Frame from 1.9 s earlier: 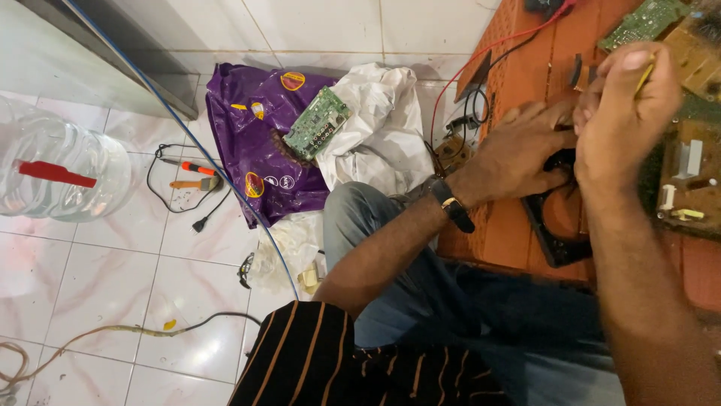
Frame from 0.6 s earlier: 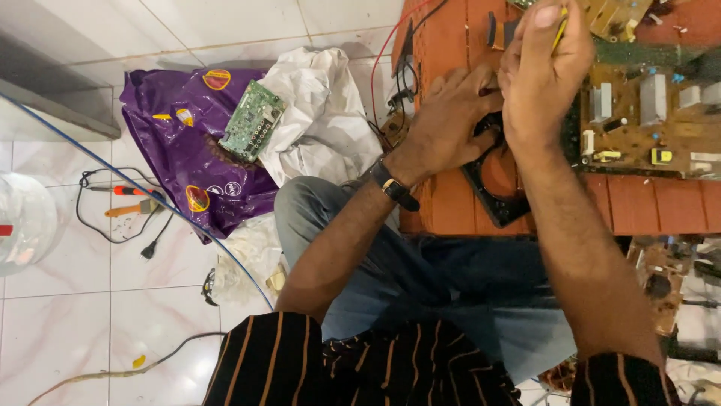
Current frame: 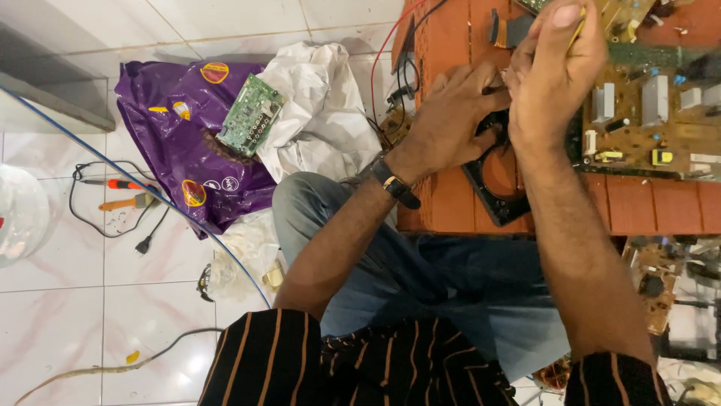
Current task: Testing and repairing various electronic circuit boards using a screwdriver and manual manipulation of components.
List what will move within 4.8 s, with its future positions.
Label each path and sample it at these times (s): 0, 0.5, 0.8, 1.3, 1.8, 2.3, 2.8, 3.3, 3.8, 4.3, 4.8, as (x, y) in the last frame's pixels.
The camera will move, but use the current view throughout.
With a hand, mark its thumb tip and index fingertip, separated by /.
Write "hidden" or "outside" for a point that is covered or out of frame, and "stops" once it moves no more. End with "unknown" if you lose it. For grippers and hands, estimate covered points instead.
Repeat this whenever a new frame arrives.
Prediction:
yellow and black screwdriver: (576, 34) (585, 35) (591, 37) (548, 58) (672, 55) (693, 260) (699, 202) (686, 195) (679, 192) (670, 190) (594, 173)
small white-rimmed speaker: hidden hidden hidden (521, 91) (521, 91) (545, 100) (555, 93) (545, 78) (557, 64) (581, 83) (600, 163)
left hand: (491, 130)/(515, 100) (490, 132)/(514, 104) (489, 134)/(515, 107) (492, 136)/(517, 110) (500, 148)/(526, 115) (531, 108)/(537, 79) (541, 104)/(543, 78) (531, 96)/(534, 56) (537, 84)/(535, 52) (546, 108)/(544, 93) (567, 159)/(563, 163)
right hand: (568, 14)/(540, 33) (580, 20)/(547, 37) (587, 25)/(552, 41) (596, 11)/(562, 23) outside/(708, 21) outside (669, 188)/(658, 188) (646, 186)/(650, 186) (642, 182)/(645, 182) (638, 177)/(629, 179) (559, 173)/(553, 180)

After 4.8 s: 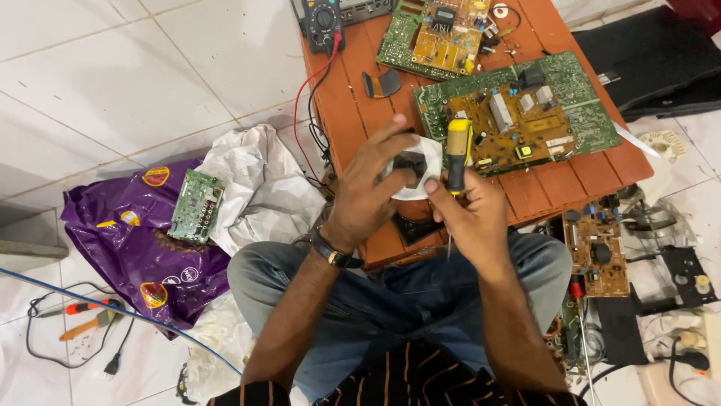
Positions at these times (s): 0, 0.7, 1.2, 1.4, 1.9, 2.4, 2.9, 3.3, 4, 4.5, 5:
yellow and black screwdriver: (455, 174) (461, 171) (535, 193) (537, 219) (484, 187) (450, 180) (471, 171) (489, 163) (445, 141) (442, 143) (425, 145)
small white-rimmed speaker: (412, 168) (398, 173) (378, 174) (387, 181) (386, 182) (384, 138) (350, 90) (359, 95) (370, 106) (376, 110) (381, 115)
left hand: (416, 170)/(415, 174) (412, 195)/(398, 133) (389, 201)/(385, 144) (390, 210)/(396, 152) (397, 203)/(397, 149) (386, 163)/(377, 109) (345, 114)/(347, 81) (368, 112)/(364, 88) (376, 126)/(370, 88) (380, 127)/(373, 90) (382, 134)/(390, 101)
right hand: (431, 181)/(431, 187) (437, 178)/(437, 174) (522, 206)/(498, 199) (497, 208)/(501, 195) (447, 173)/(446, 174) (406, 169)/(413, 153) (432, 170)/(432, 144) (460, 146)/(469, 140) (432, 151)/(444, 122) (420, 151)/(430, 124) (402, 153)/(406, 120)

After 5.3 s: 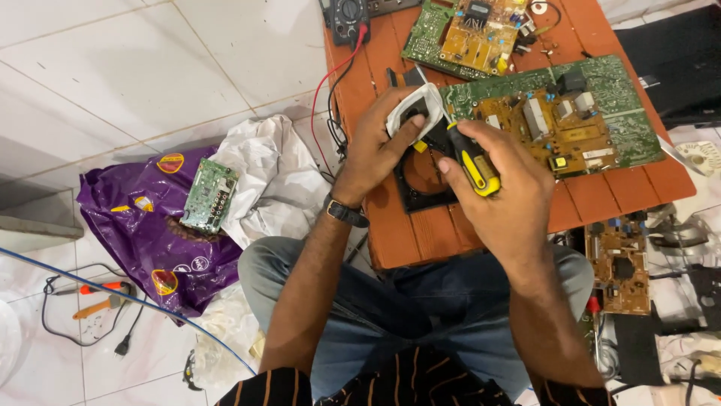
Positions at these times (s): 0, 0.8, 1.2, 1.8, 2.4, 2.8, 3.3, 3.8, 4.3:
yellow and black screwdriver: (461, 142) (480, 185) (477, 182) (477, 182) (475, 185) (469, 184) (465, 181) (458, 181) (448, 180)
small white-rimmed speaker: (415, 113) (402, 112) (398, 113) (396, 115) (396, 115) (394, 115) (392, 116) (395, 119) (400, 122)
left hand: (420, 122)/(421, 92) (406, 112)/(409, 92) (402, 111)/(406, 96) (399, 113)/(406, 97) (397, 113)/(405, 98) (397, 113)/(406, 99) (397, 113)/(403, 99) (400, 117)/(406, 102) (404, 121)/(411, 107)
right hand: (446, 166)/(465, 126) (474, 207)/(492, 176) (471, 202)/(485, 172) (474, 200)/(486, 172) (476, 204)/(481, 176) (473, 205)/(472, 174) (469, 205)/(470, 174) (453, 209)/(469, 172) (438, 199)/(452, 167)

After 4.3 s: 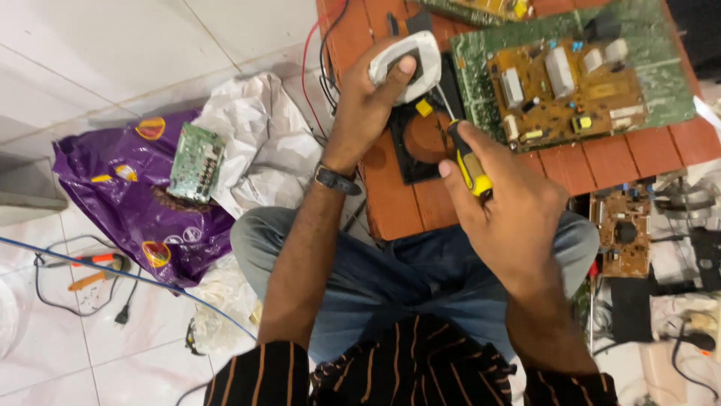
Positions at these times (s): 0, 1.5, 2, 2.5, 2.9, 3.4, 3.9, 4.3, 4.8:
yellow and black screwdriver: (461, 138) (434, 160) (431, 153) (432, 150) (428, 132) (422, 136) (495, 190) (507, 165) (489, 110)
small white-rimmed speaker: (404, 68) (396, 75) (398, 78) (399, 78) (422, 95) (401, 89) (373, 55) (379, 54) (382, 60)
left hand: (410, 66)/(417, 49) (326, 55)/(410, 56) (336, 54)/(415, 63) (341, 51)/(415, 64) (365, 70)/(425, 62) (343, 61)/(415, 61) (318, 39)/(358, 23) (335, 35)/(347, 12) (337, 45)/(348, 15)
right hand: (448, 161)/(467, 122) (427, 197)/(446, 157) (424, 188)/(442, 146) (428, 184)/(442, 145) (426, 162)/(439, 123) (424, 169)/(437, 130) (490, 222)/(511, 185) (502, 180)/(524, 155) (495, 101)/(515, 84)

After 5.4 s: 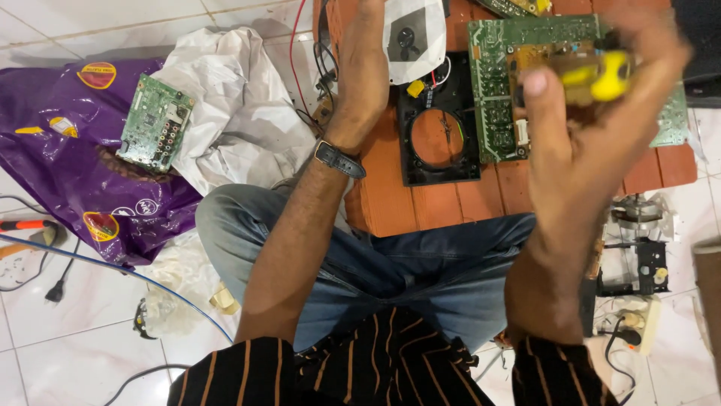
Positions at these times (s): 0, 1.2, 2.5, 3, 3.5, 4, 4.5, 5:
yellow and black screwdriver: (561, 79) (523, 61) (490, 201) (505, 198) (415, 212) (477, 191) (458, 171) (461, 161)
small white-rimmed speaker: (409, 38) (415, 44) (388, 29) (387, 22) (365, 19) (363, 18) (368, 18) (379, 14)
black plastic speaker frame: (436, 118) (436, 118) (436, 118) (426, 122) (395, 105) (395, 125) stops
left hand: (367, 10)/outside (392, 14)/(394, 31) (348, 10)/outside (332, 2)/outside (325, 6)/outside (331, 13)/outside (328, 4)/outside outside
right hand: (541, 58)/(618, 24) (552, 11)/outside (458, 192)/(479, 172) (463, 185)/(482, 166) (369, 204)/(393, 163) (464, 176)/(468, 148) (451, 159)/(468, 113) (457, 156)/(470, 147)

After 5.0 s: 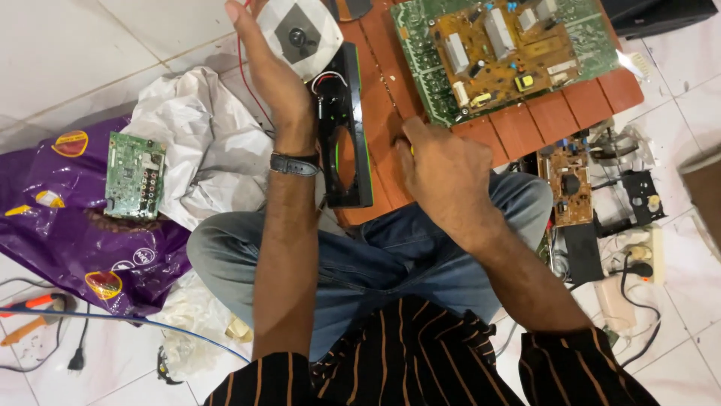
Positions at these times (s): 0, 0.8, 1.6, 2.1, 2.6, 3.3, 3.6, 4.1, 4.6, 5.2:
yellow and black screwdriver: (410, 150) (432, 164) (445, 176) (471, 175) (467, 175) (463, 174) (466, 176) (471, 176) (483, 179) (511, 199)
small white-rimmed speaker: (299, 35) (301, 41) (313, 43) (318, 38) (342, 22) (336, 8) (344, 35) (360, 74) (379, 78) (379, 78)
black plastic speaker frame: (342, 126) (342, 126) (342, 126) (342, 126) (342, 126) (342, 126) (342, 126) (367, 114) (371, 101) (371, 101)
left hand: (234, 22)/outside (256, 33)/(251, 1) (248, 30)/(280, 1) (270, 13)/outside (301, 1)/(327, 22) (324, 36)/outside (333, 51)/(352, 4) (361, 104)/(382, 67) (424, 147)/(432, 131) (487, 195)/(492, 168)
right hand: (405, 146)/(414, 135) (416, 159)/(410, 143) (418, 175)/(417, 167) (441, 174)/(441, 169) (440, 177)/(440, 169) (433, 171)/(432, 166) (437, 172)/(435, 166) (440, 170)/(440, 165) (451, 173)/(452, 166) (486, 186)/(485, 180)

